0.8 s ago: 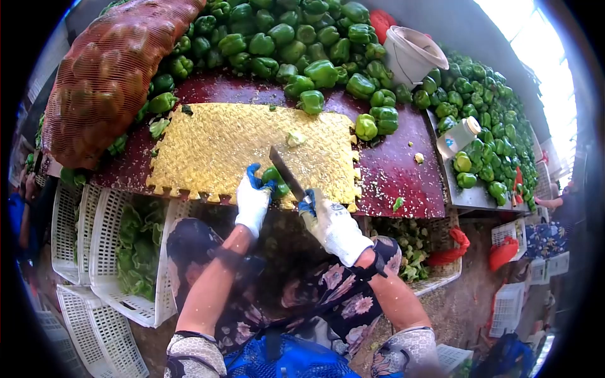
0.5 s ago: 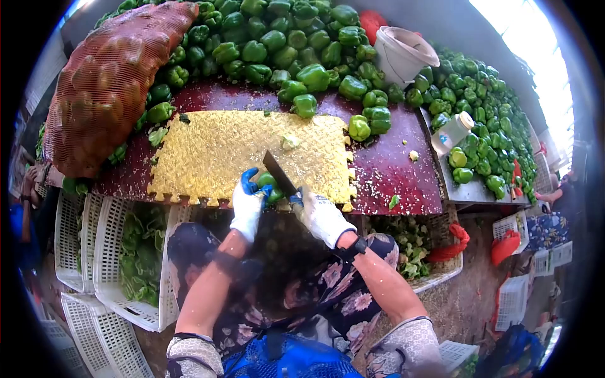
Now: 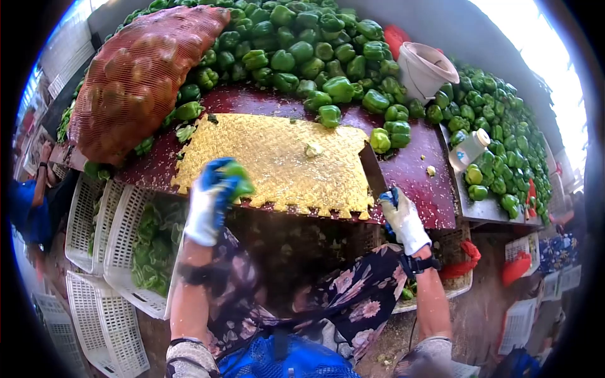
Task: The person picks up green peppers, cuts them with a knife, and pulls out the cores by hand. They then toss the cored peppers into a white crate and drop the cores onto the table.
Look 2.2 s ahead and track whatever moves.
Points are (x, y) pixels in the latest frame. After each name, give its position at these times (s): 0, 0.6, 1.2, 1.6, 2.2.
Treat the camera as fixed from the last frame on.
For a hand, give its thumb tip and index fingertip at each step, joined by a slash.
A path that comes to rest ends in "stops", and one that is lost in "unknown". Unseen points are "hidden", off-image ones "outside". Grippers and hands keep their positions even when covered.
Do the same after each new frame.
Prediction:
knife: (373, 172) (324, 184) (327, 167) (319, 148) (300, 156)
green bell pepper: (236, 180) (297, 200) (303, 171) (300, 162) (301, 167)
left hand: (232, 178)/(230, 160) (304, 208)/(286, 186) (293, 178)/(291, 162) (275, 168)/(274, 159) (287, 176)/(281, 165)
right hand: (381, 199)/(389, 191) (339, 208)/(345, 202) (349, 195)/(353, 185) (345, 172)/(346, 162) (323, 167)/(324, 156)

